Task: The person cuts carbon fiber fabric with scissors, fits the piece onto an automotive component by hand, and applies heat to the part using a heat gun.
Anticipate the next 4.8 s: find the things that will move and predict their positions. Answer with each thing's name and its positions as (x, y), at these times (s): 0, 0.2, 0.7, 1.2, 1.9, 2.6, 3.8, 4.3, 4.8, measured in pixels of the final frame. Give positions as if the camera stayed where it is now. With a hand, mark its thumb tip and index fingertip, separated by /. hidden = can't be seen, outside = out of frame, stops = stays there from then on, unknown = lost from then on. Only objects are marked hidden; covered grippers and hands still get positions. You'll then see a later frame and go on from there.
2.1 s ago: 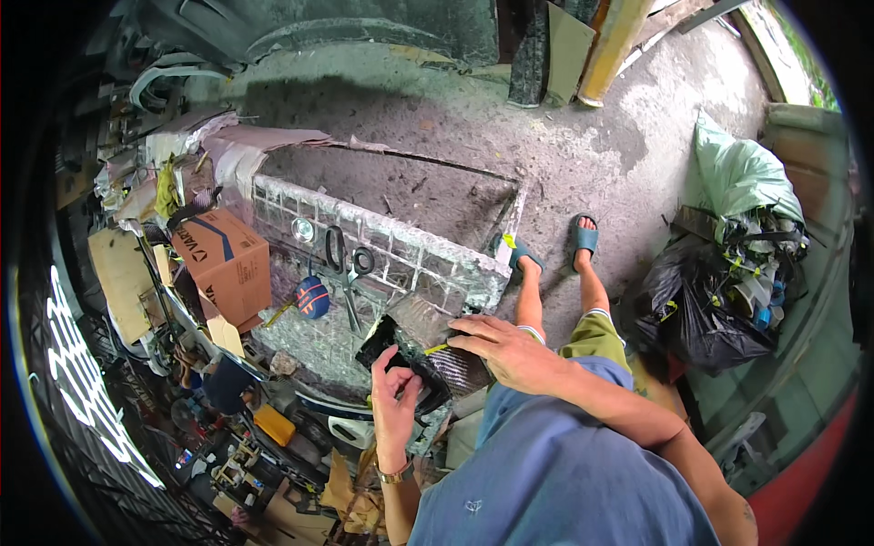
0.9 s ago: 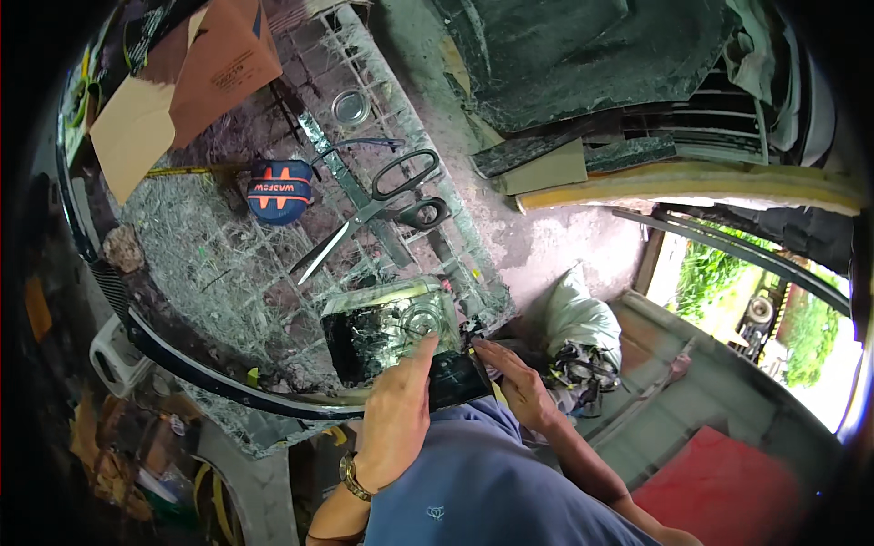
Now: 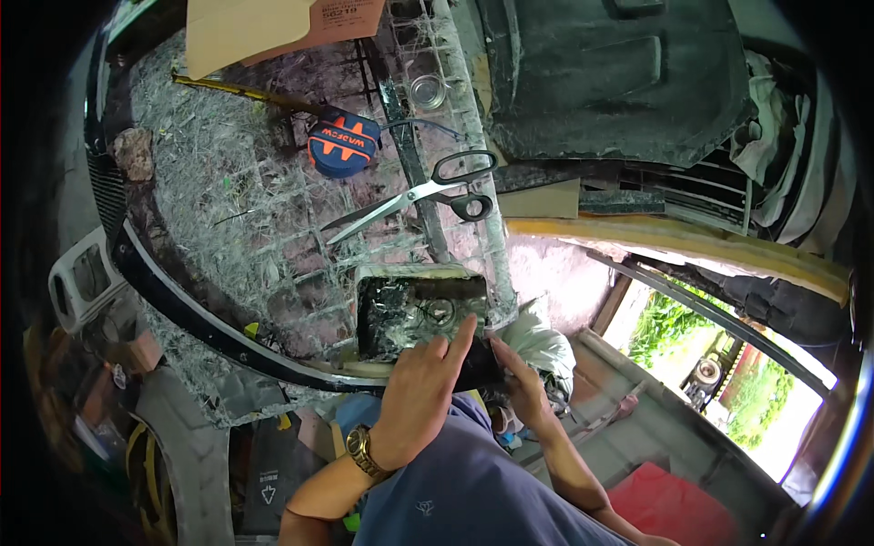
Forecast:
left hand: (440, 364)/(468, 314) (439, 359)/(466, 313) (416, 343)/(437, 297) (400, 336)/(421, 289) (396, 331)/(416, 282) (388, 332)/(404, 280) (387, 330)/(406, 276) (394, 316)/(420, 272) (410, 404)/(387, 401)
right hand: (513, 380)/(491, 338) (509, 370)/(489, 332) (491, 374)/(493, 334) (480, 408)/(484, 352) (494, 380)/(503, 329) (478, 397)/(478, 342) (502, 404)/(511, 357) (529, 340)/(538, 322) (431, 381)/(424, 379)

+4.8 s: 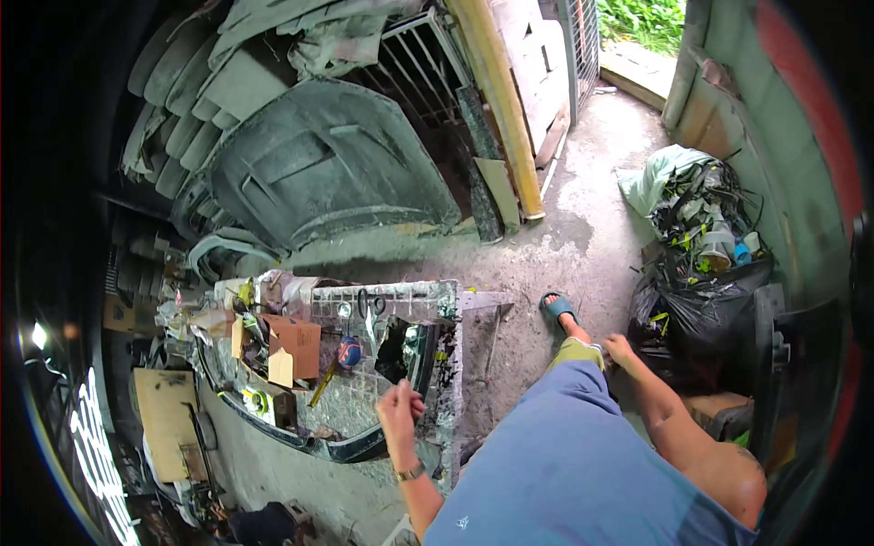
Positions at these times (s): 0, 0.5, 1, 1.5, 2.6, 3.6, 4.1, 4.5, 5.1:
left hand: (406, 381)/(416, 392) (485, 444)/(490, 439) (470, 480)/(472, 476) (525, 485)/(526, 483) (570, 397)/(575, 389) (626, 297)/(630, 292) (572, 228)/(595, 240) (559, 222)/(591, 241) (597, 241)/(599, 241)
right hand: (602, 339)/(601, 343) (539, 301)/(536, 295) (440, 298)/(446, 301) (607, 318)/(615, 319) (525, 274)/(529, 274) (547, 216)/(545, 215) (463, 193)/(464, 194) (480, 207)/(479, 210) (475, 225)/(477, 231)

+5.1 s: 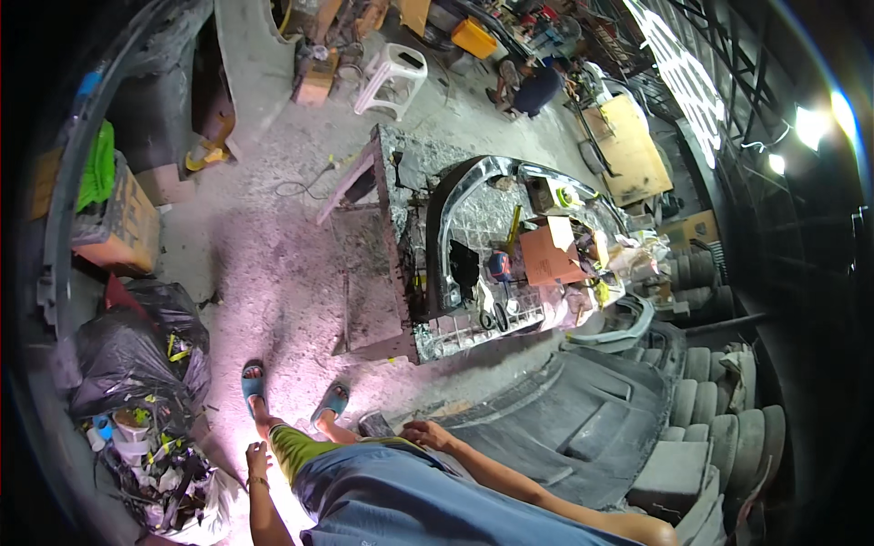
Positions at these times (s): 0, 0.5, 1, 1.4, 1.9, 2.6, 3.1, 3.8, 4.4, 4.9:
left hand: (264, 438)/(261, 439) (280, 438)/(278, 438) (285, 463)/(279, 459) (259, 449)/(256, 447) (191, 327)/(197, 341) (241, 220)/(236, 219) (293, 153)/(290, 155) (328, 148)/(328, 157) (290, 181)/(275, 174) (235, 217)/(219, 204)
right hand: (407, 430)/(401, 425) (437, 415)/(431, 414) (430, 404)/(424, 401) (421, 414)/(414, 411) (380, 420)/(375, 421) (313, 347)/(320, 344) (256, 311)/(251, 312) (366, 175)/(369, 177) (301, 257)/(299, 258) (317, 206)/(332, 198)

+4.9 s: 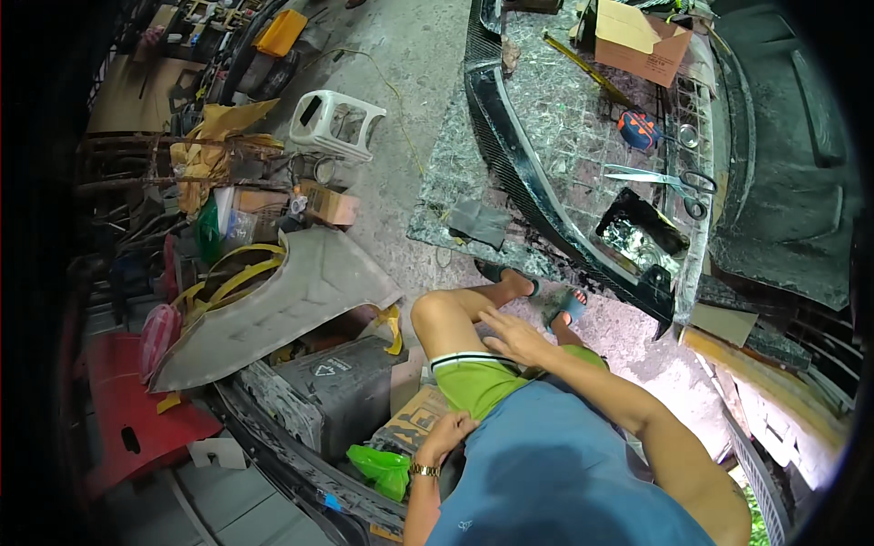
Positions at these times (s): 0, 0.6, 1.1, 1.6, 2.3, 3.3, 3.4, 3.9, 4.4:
left hand: (476, 417)/(461, 428) (427, 366)/(425, 374) (352, 298)/(357, 293) (372, 289)/(378, 277) (365, 278)/(369, 273) (323, 177)/(322, 178) (323, 175)/(322, 179) (319, 174)/(320, 180) (335, 89)/(337, 92)
right hand: (490, 338)/(485, 310) (541, 333)/(548, 328) (508, 350)/(516, 345) (520, 336)/(520, 337) (528, 327)/(526, 327) (412, 273)/(413, 279) (404, 271)/(407, 276) (361, 120)/(367, 135) outside

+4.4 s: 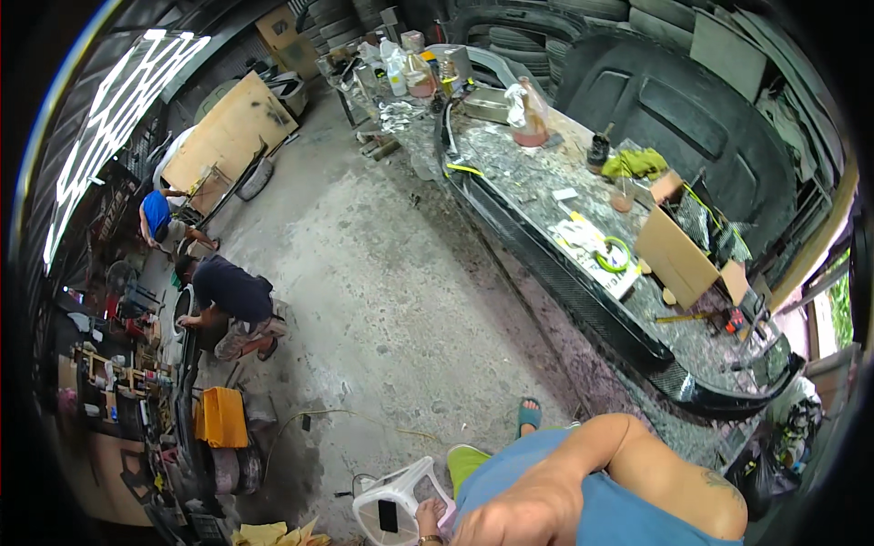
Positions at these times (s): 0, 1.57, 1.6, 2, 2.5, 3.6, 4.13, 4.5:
dark blue-grey heat gun: hidden (664, 473) (665, 469) (669, 479) (647, 491) (644, 539) (662, 540) (630, 474)
left hand: (431, 496)/(435, 496) (460, 371)/(456, 371) (458, 369)/(453, 369) (491, 382)/(486, 381) (501, 396)/(493, 393) (665, 477)/(660, 477) (630, 483)/(624, 481) (573, 439)/(555, 458)
right hand: outside (645, 464)/(646, 475) (649, 456)/(651, 470) (660, 455)/(660, 468) (645, 465)/(647, 475) (645, 495)/(643, 504) (652, 515)/(654, 525) (628, 480)/(628, 483)

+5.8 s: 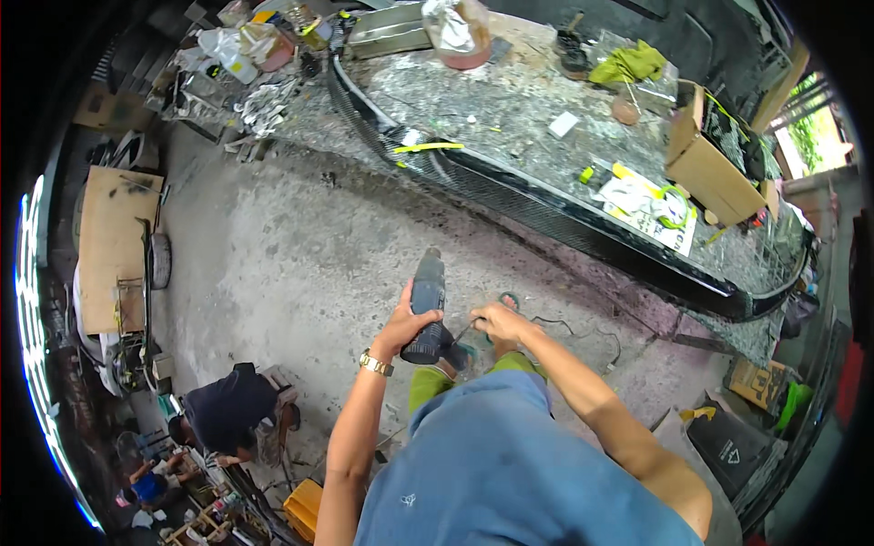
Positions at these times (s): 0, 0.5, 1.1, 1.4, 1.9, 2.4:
dark blue-grey heat gun: (427, 306) (334, 306) (343, 250) (318, 244) (355, 256) (378, 269)
left hand: (441, 310)/(409, 278) (328, 296)/(334, 283) (291, 329)/(294, 323) (324, 390)/(325, 388) (287, 271)/(293, 274) (276, 227)/(280, 232)
right hand: (475, 327)/(471, 317) (422, 317)/(427, 285) (329, 271)/(332, 258) (325, 269)/(328, 254) (349, 280)/(355, 266) (356, 276)/(362, 275)

